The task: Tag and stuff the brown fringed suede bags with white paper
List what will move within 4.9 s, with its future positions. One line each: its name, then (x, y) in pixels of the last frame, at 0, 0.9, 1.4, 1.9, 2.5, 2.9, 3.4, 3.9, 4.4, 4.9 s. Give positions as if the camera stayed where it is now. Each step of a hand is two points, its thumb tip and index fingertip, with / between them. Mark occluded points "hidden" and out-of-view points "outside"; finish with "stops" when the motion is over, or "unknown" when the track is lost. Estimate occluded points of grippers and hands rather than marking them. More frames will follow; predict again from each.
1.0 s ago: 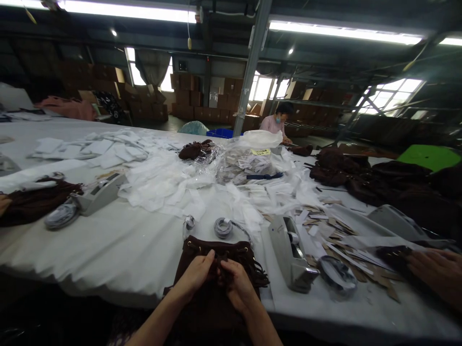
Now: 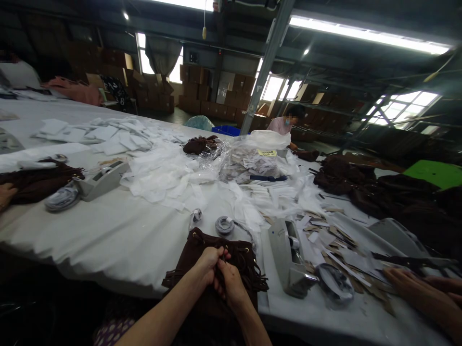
brown fringed suede bag: (215, 286) (224, 263) (223, 266) (219, 274) (213, 285) (214, 282) (215, 281) (216, 280) (218, 275) (217, 273)
white paper sheet: hidden hidden (331, 241) (281, 283) (233, 265) (225, 266) (224, 263) (225, 263) (224, 261) (222, 260)
left hand: (224, 246)/(228, 250) (232, 253)/(225, 267) (230, 252)/(225, 265) unknown

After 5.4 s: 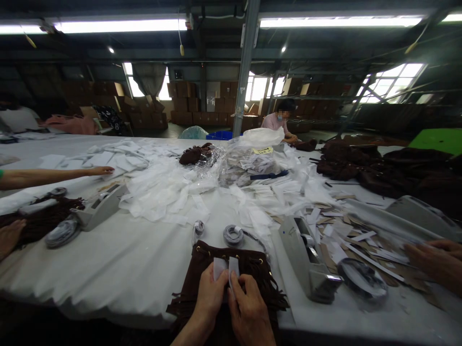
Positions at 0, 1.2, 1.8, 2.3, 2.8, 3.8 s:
brown fringed suede bag: (225, 290) (224, 306) (224, 307) (224, 305) (224, 309) (221, 308)
white paper sheet: (226, 271) (223, 279) (220, 281) (228, 286) stops
left hand: (230, 267)/(230, 271) (228, 274)/(226, 269) (219, 279)/(224, 277) (222, 303)/(232, 275) (227, 279)/(226, 275) (230, 283)/(229, 294)
right hand: (232, 289)/(228, 270) (225, 265)/(227, 272) (221, 270)/(230, 279) (226, 267)/(234, 279) (224, 264)/(230, 278) (228, 260)/(233, 286)

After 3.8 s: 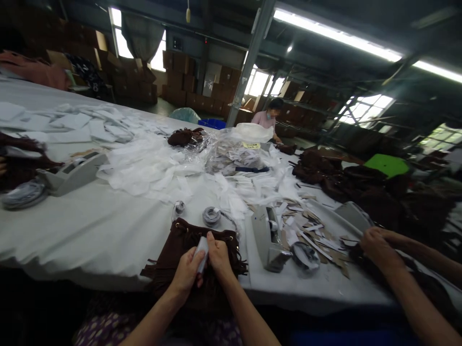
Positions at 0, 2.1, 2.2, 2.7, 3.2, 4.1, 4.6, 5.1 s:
white paper sheet: (202, 254) hidden (201, 260) (201, 259) (205, 254) (203, 253) (200, 255) (197, 263)
piece of clear tape: hidden (292, 261) (289, 260) (287, 260) (288, 258) (207, 246) hidden hidden
right hand: (208, 232)/(208, 253) (294, 261)/(284, 267) (295, 259)/(286, 265) (292, 265)/(285, 272) (287, 266)/(284, 271) (206, 244)/(213, 258) (203, 242)/(217, 259) (261, 241)/(257, 243)

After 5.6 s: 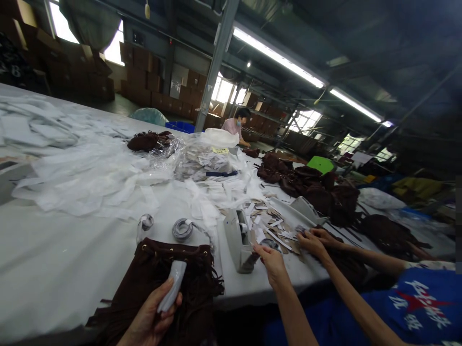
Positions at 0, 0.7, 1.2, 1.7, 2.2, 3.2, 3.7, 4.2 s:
brown fringed suede bag: (165, 293) (163, 302) (136, 322) (123, 337) outside (155, 288) (163, 280) (169, 277)
white paper sheet: (173, 284) (175, 282) (173, 280) (173, 280) (170, 281) (169, 275) (176, 272) (175, 264)
piece of clear tape: hidden (255, 254) (255, 253) (225, 266) (178, 286) hidden hidden hidden
left hand: (176, 277)/(178, 288) (176, 278)/(178, 286) (174, 277)/(179, 284) (175, 276)/(179, 283) (180, 286)/(181, 277) (167, 267)/(175, 280) (175, 283)/(179, 271) (157, 242)/(159, 228)
right hand: (255, 243)/(253, 248) (258, 257)/(254, 261) (257, 257)/(254, 262) (263, 275)/(261, 285) (183, 282)/(183, 291) (173, 275)/(179, 278) (184, 266)/(181, 270) (194, 219)/(197, 219)

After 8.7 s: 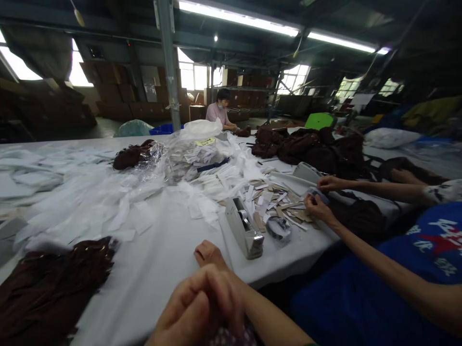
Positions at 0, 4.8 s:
right hand: (198, 252)/(198, 257) (231, 65)/(233, 65)

